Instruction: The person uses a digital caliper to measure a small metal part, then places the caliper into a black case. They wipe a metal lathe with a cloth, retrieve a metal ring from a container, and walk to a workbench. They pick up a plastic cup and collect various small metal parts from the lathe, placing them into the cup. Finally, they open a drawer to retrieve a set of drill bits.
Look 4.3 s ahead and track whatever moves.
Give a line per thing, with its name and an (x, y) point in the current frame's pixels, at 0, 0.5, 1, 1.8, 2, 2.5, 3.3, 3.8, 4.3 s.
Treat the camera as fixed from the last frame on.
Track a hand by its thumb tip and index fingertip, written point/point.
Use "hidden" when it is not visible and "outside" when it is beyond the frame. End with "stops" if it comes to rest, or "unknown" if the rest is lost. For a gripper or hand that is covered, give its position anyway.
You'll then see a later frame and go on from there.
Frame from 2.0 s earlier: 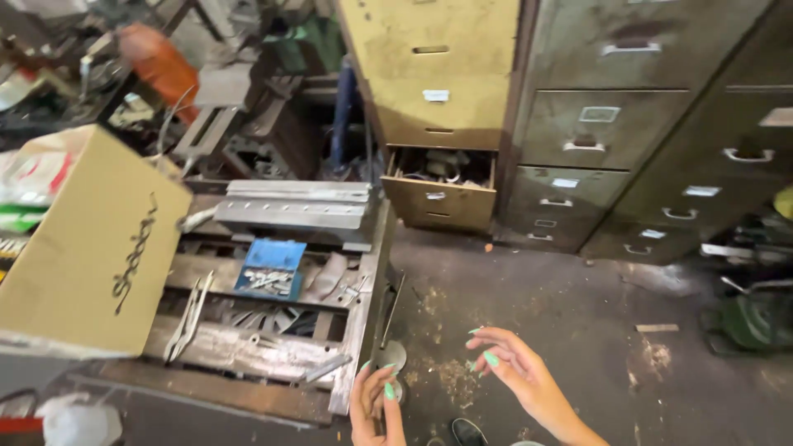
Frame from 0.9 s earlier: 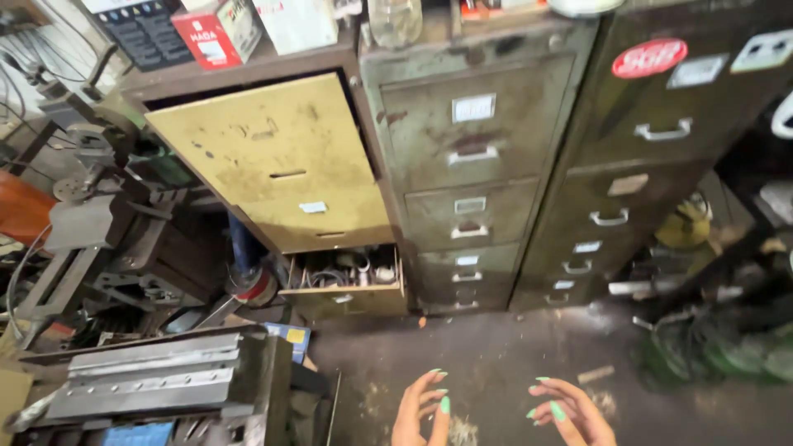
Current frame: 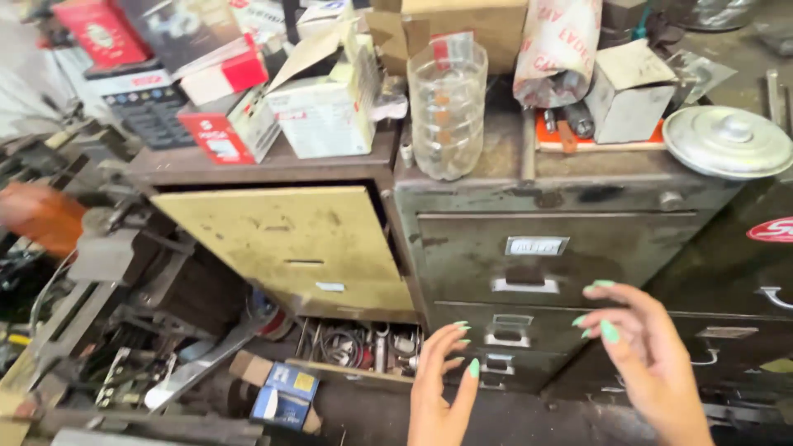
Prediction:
round metal lid: (727, 140) (727, 140) (728, 142) outside outside stops
small white cardboard box: (628, 90) (628, 90) (628, 90) (628, 90) (628, 90) (628, 90) (628, 90) (635, 80) (670, 77)
left hand: (473, 366)/(468, 331) (524, 274)/(523, 238) (714, 197)/(723, 159) (715, 151)/(690, 128) (704, 144)/(690, 126) (693, 146)/(682, 126) (742, 132)/(728, 100) (667, 114)/(622, 61) (639, 137)/(651, 86)
right hand: (610, 331)/(604, 290) (655, 222)/(676, 180) (739, 176)/(755, 133) outside outside outside outside (692, 57)/(642, 58) (713, 13)/(677, 26)

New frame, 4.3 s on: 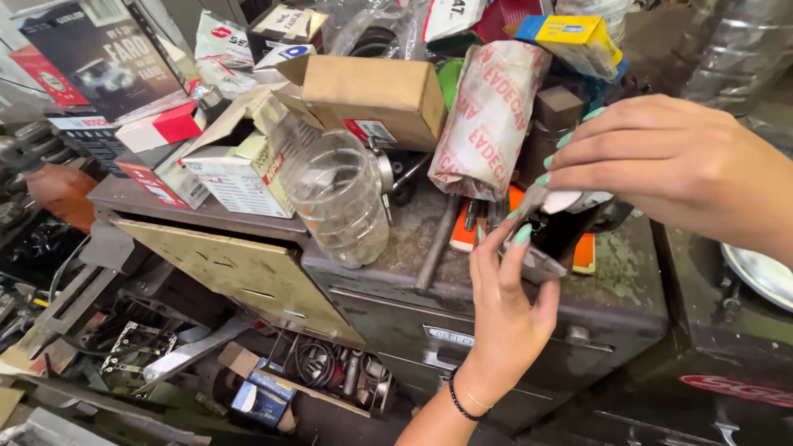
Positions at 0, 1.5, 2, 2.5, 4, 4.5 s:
left hand: (537, 273)/(521, 242) (494, 337)/(471, 317) (396, 377)/(373, 359) outside unknown

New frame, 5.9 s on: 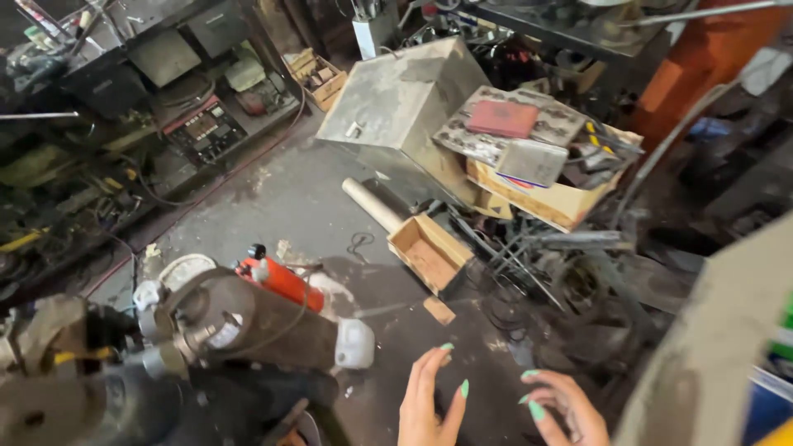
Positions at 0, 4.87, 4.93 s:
left hand: (460, 383)/(447, 348) (332, 108)/(328, 108) (330, 106)/(327, 101)
right hand: (535, 404)/(533, 374) outside outside

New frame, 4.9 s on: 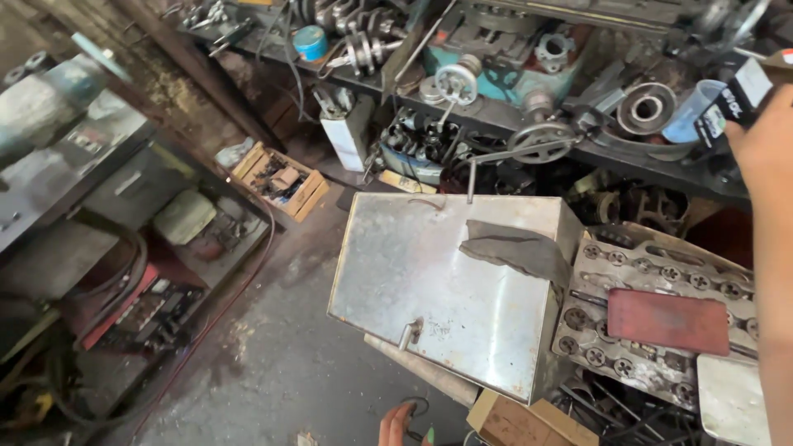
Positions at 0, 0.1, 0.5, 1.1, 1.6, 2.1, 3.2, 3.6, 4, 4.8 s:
left hand: (430, 419)/(414, 404) (431, 425)/(414, 403) outside outside (151, 430)/(148, 414) (14, 383)/outside outside outside outside outside
right hand: (725, 125)/(773, 101) (727, 127)/(763, 88) (512, 427)/(501, 378) outside (215, 394)/(215, 383) (120, 320)/(117, 318) outside outside outside outside

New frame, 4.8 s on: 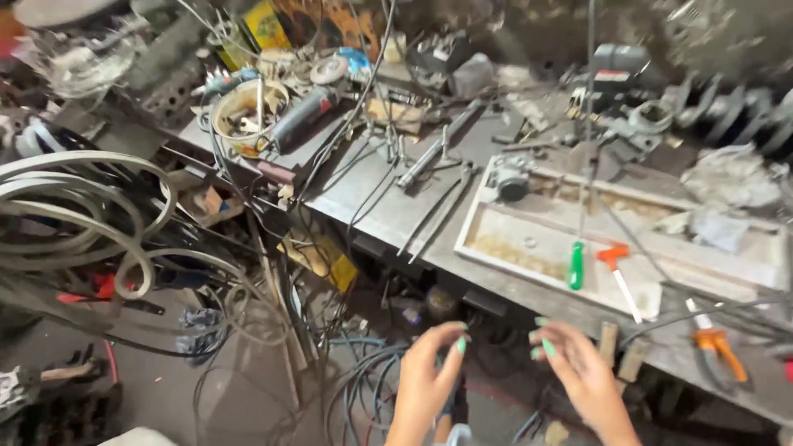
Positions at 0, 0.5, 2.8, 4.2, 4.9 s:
translucent plastic cup: (472, 77) (472, 77) (523, 28) (633, 299) outside
left hand: (460, 343)/(463, 329) (377, 269)/(383, 258) (503, 58)/(497, 11) (611, 329)/(619, 324) outside
right hand: (553, 350)/(547, 327) (459, 298)/(454, 282) unknown

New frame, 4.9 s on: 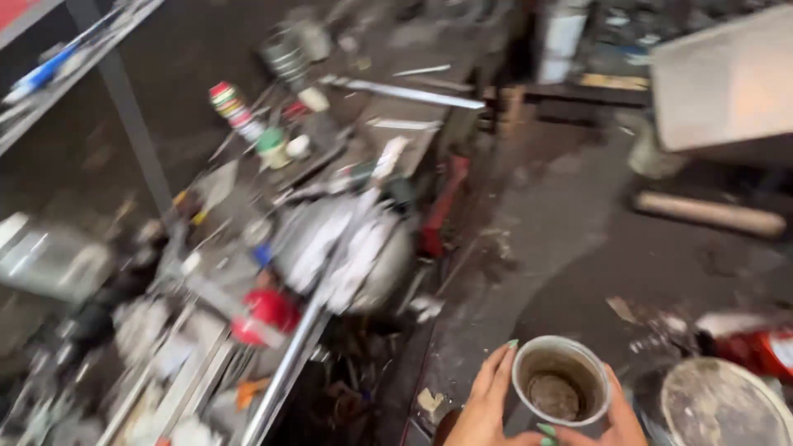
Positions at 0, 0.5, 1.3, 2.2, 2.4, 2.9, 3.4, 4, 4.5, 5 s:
translucent plastic cup: (560, 384) (664, 233) outside outside outside hidden hidden hidden hidden hidden
left hand: (545, 432)/(514, 344) (655, 213)/(652, 177) outside outside outside unknown
right hand: (549, 421)/(572, 362) (648, 252)/(694, 220) outside outside outside unknown

